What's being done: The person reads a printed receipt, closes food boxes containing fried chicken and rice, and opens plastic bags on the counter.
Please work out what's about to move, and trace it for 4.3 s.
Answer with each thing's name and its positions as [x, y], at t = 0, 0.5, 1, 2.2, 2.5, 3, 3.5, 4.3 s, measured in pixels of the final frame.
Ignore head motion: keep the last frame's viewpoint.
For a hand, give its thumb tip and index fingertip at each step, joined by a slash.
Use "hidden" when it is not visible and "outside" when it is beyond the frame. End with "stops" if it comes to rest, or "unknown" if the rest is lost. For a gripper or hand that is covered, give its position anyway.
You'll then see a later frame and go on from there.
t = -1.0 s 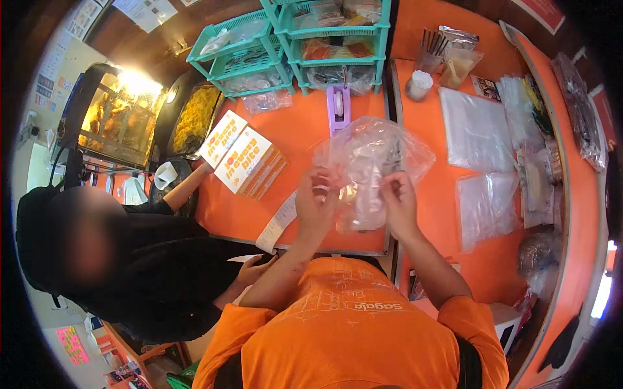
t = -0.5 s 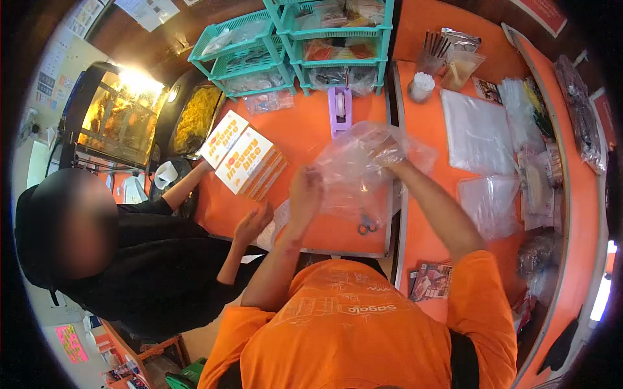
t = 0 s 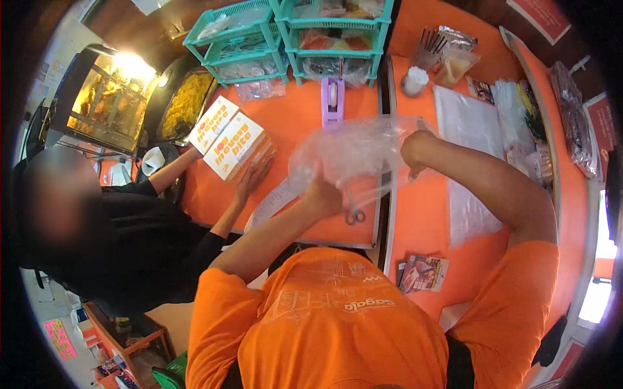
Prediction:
clear plastic bag: [358, 158] [349, 141] [344, 138] [350, 148] [351, 141] [350, 165] [340, 164] [344, 167]
blue-handled scissors: [353, 211] [353, 211] [371, 188] [433, 197] stops
left hand: [351, 210]/[349, 194] [315, 169]/[312, 168] [319, 171]/[319, 167] [341, 145]/[337, 144] [322, 146]/[325, 137] [340, 163]/[338, 155] [358, 203]/[347, 207] [301, 162]/[302, 165]
right hand: [413, 176]/[420, 163] [374, 177]/[382, 180] [367, 196]/[370, 190] [382, 140]/[380, 129] [373, 131]/[372, 127] [372, 161]/[371, 159] [338, 137]/[337, 132] [394, 169]/[386, 168]

